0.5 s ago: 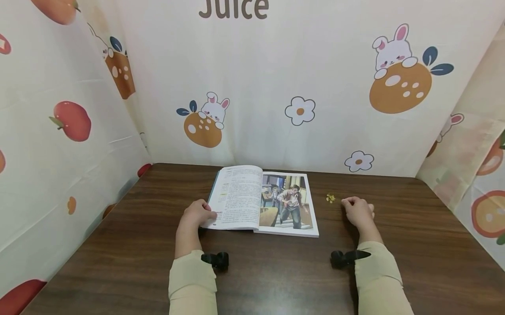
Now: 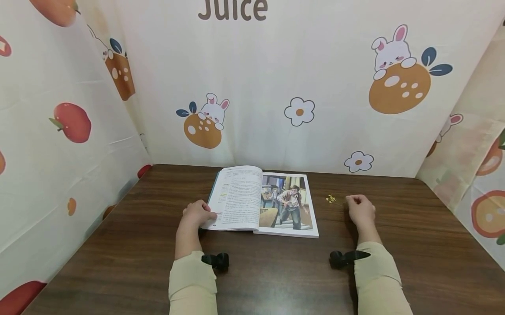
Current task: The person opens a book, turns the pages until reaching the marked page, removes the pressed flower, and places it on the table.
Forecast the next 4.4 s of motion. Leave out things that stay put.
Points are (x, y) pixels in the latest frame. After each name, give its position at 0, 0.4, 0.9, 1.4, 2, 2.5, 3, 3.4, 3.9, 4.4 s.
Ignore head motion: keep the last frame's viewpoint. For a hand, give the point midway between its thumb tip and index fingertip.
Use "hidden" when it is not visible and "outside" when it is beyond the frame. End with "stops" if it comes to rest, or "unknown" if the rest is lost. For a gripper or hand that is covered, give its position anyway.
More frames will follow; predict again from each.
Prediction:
left hand: (211, 216) (210, 204) (208, 197) (212, 193) (215, 193) (213, 195) (217, 193) (220, 189) (207, 186) (226, 174)
right hand: (352, 200) (382, 194) (381, 194) (380, 194) (377, 193) (328, 199) (325, 201) (325, 202) (325, 202) (342, 194)

